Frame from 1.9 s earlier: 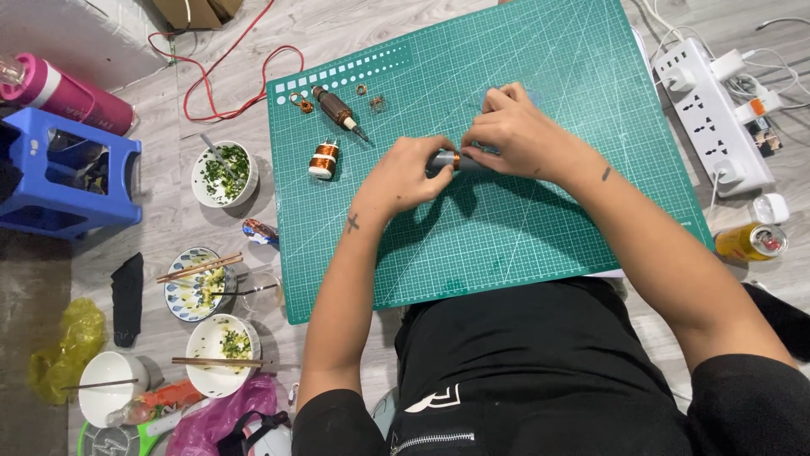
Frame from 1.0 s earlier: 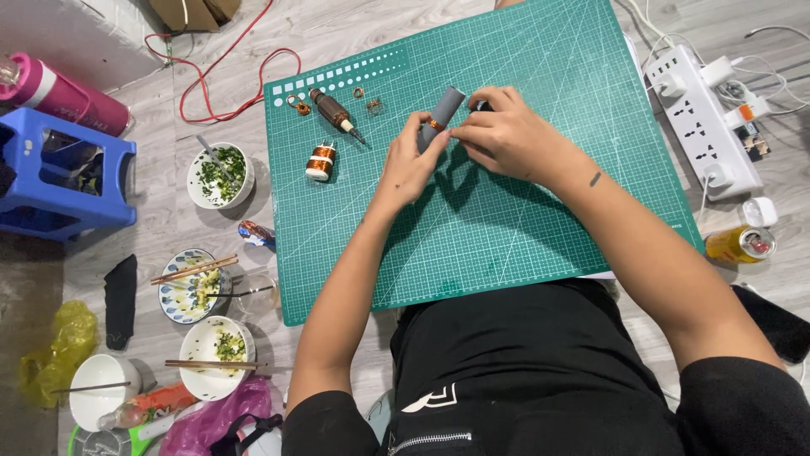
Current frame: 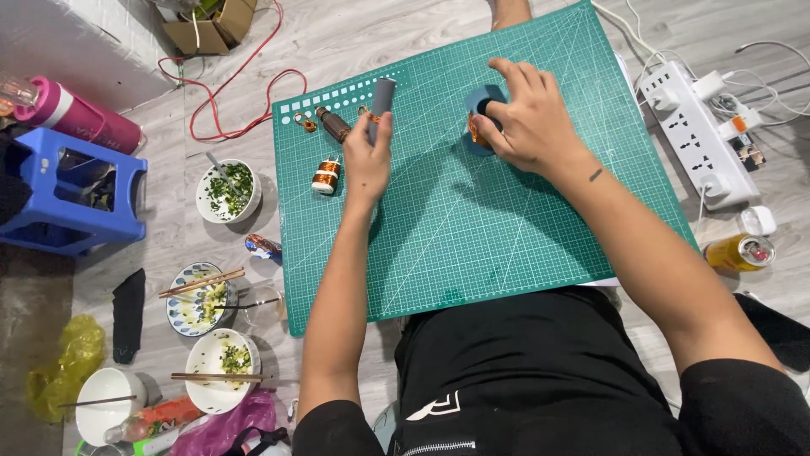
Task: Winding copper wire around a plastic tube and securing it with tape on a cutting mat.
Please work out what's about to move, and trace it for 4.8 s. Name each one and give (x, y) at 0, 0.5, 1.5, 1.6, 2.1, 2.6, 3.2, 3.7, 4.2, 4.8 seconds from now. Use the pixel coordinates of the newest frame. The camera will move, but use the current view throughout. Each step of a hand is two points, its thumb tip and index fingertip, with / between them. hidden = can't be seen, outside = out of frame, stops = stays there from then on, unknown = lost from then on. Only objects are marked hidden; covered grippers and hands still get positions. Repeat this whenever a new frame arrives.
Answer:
grey plastic tube with copper winding: (378, 111) (290, 107) (359, 112) (406, 132) (442, 148) (465, 197) (461, 180) (439, 141) (470, 202) (432, 125)
blue spool of copper wire: (483, 119) (512, 88) (524, 84) stops
left hand: (389, 116)/(393, 129) (297, 106)/(310, 121) (372, 123)/(373, 127) (423, 141)/(415, 140) (453, 160)/(434, 167) (476, 207)/(457, 218) (456, 179)/(452, 197) (444, 155)/(438, 152) (465, 204)/(456, 203) (429, 140)/(431, 134)
right hand: (476, 117)/(501, 124) (504, 81)/(526, 97) (496, 101)/(483, 103) (470, 133)/(450, 129) (454, 160)/(441, 151) (463, 166)/(461, 167) (463, 165)/(460, 167) (463, 171)/(465, 173) (464, 163)/(462, 162) (464, 159)/(461, 159)

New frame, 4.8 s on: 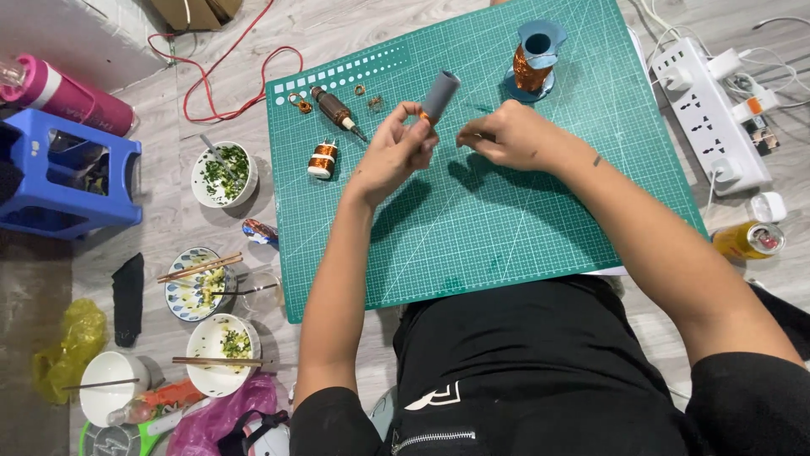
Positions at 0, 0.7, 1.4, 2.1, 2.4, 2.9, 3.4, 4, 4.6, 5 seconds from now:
grey plastic tube with copper winding: (433, 106) (439, 118) (463, 179) (457, 138) (459, 167) (436, 117) (408, 104) (349, 83) (106, 97) (369, 108)
blue spool of copper wire: (533, 62) (533, 62) (533, 62) (533, 62) (533, 62) (533, 62) (492, 113) (496, 82) (548, 53) (536, 67)
left hand: (429, 122)/(431, 116) (454, 132)/(436, 128) (460, 197)/(449, 208) (462, 157)/(451, 171) (460, 179)/(448, 189) (448, 123)/(435, 146) (420, 109)/(413, 136) (355, 92)/(364, 114) (109, 102)/(154, 127) (376, 126)/(381, 133)
right hand: (466, 143)/(463, 143) (456, 136)/(451, 141) (464, 145)/(467, 141) (467, 141)/(463, 143) (465, 144)/(467, 142) (462, 141)/(472, 137) (478, 119)/(480, 93) (468, 99)/(483, 45) (515, 57)/(531, 14) (504, 70)/(494, 52)

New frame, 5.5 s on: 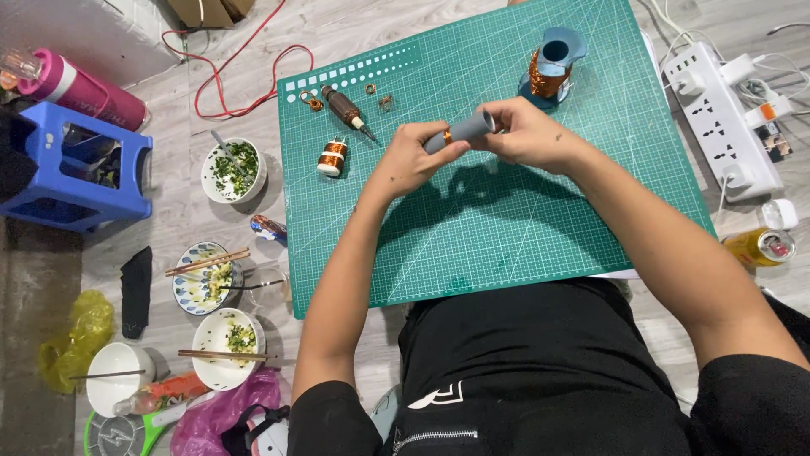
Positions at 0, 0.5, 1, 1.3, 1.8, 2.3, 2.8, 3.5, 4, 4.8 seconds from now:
grey plastic tube with copper winding: (457, 133) (478, 168) (452, 134) (479, 187) (449, 136) (448, 125) (472, 191) (464, 173) (438, 126) (448, 124)
left hand: (468, 145)/(443, 160) (480, 182)/(465, 191) (448, 137)/(444, 164) (481, 181)/(466, 206) (449, 139)/(443, 168) (458, 139)/(446, 159) (477, 191)/(458, 209) (468, 176)/(448, 186) (449, 147)/(429, 145) (455, 148)/(439, 127)
right hand: (466, 141)/(460, 133) (481, 137)/(480, 135) (468, 151)/(465, 152) (476, 140)/(474, 140) (469, 159)/(467, 158) (468, 142)/(467, 141) (469, 150)/(467, 151) (468, 152)/(465, 149) stops

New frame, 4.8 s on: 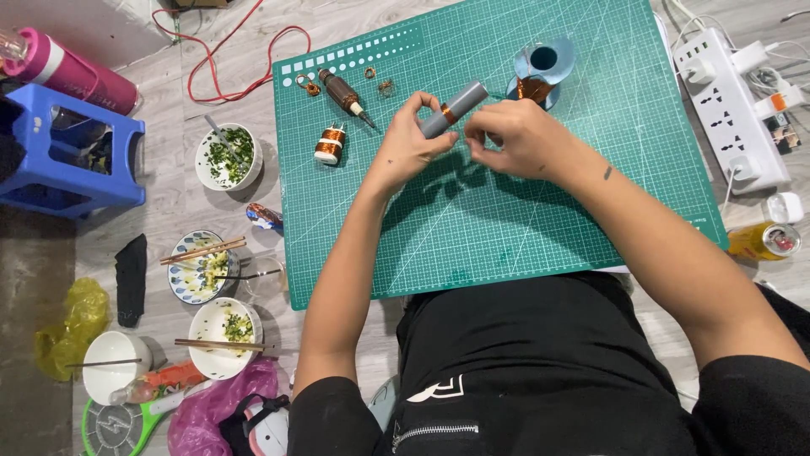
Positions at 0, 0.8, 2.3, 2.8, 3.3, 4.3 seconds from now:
grey plastic tube with copper winding: (452, 110) (465, 147) (444, 105) (324, 74) (169, 125) (449, 106)
blue spool of copper wire: (538, 73) (538, 73) (506, 108) (532, 72) (545, 49) (548, 55)
left hand: (459, 136)/(442, 113) (463, 162)/(453, 154) (458, 116)/(454, 121) (343, 87)/(341, 98) (188, 127)/(194, 135) (467, 118)/(454, 128)
right hand: (469, 144)/(473, 140) (475, 134)/(480, 133) (505, 96)/(520, 113) (543, 48)/(544, 63) (539, 48)/(553, 51) (477, 124)/(463, 104)

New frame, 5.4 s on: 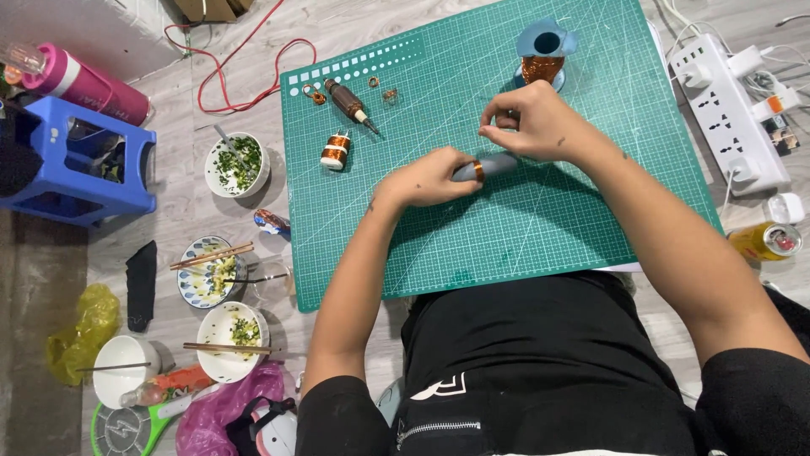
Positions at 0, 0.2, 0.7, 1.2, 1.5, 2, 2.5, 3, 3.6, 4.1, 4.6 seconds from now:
grey plastic tube with copper winding: (482, 168) (466, 127) (478, 159) (457, 132) (474, 153) (477, 166) (449, 114) (483, 178) (457, 116) (451, 110) (343, 79)
blue spool of copper wire: (543, 58) (543, 58) (543, 58) (543, 58) (543, 58) (543, 58) (543, 58) (543, 58) (543, 58) (513, 111) (529, 76)
left hand: (479, 184)/(466, 190) (473, 152)/(462, 153) (467, 174)/(463, 173) (449, 158)/(450, 157) (461, 169)/(456, 176) (465, 184)/(457, 188) (463, 135)/(444, 147) (489, 192)/(474, 206) (474, 128)/(464, 131) (466, 117)/(460, 131) (358, 81)/(364, 90)
right hand: (481, 132)/(486, 133) (482, 146)/(481, 147) (487, 122)/(489, 119) (477, 147)/(471, 140) (483, 128)/(488, 127) (478, 139)/(479, 136) (475, 142)/(477, 143) (478, 137)/(480, 133) (480, 135)/(483, 134) (504, 100)/(532, 105) (518, 64)/(544, 76)

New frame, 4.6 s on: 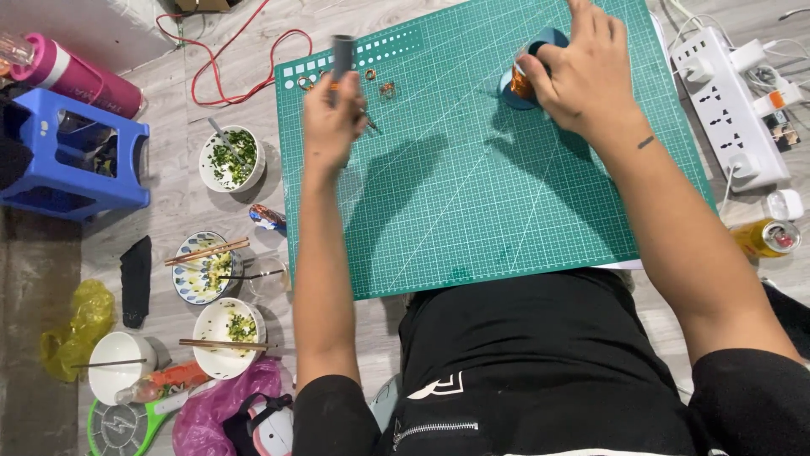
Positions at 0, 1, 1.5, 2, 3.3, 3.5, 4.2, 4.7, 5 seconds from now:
grey plastic tube with copper winding: (339, 73) (171, 118) (20, 166) (301, 109) (447, 106) (448, 122) (465, 128) (455, 107) (476, 155)
blue spool of copper wire: (532, 71) (507, 54) (539, 39) hidden (553, 40) stops
left hand: (355, 76)/(361, 85) (171, 110)/(194, 130) (47, 171)/(72, 181) (312, 129)/(319, 135) (463, 118)/(458, 136) (463, 136)/(444, 155) (486, 135)/(469, 148) (461, 129)/(446, 125) (476, 170)/(471, 165)
right hand: (519, 58)/(546, 71) (470, 72)/(529, 78) (521, 14)/(569, 43) (497, 35)/(501, 33) (463, 122)/(463, 125) (462, 127)/(455, 127) (475, 125)/(480, 123) (477, 129)/(476, 128) (481, 129)/(484, 128)

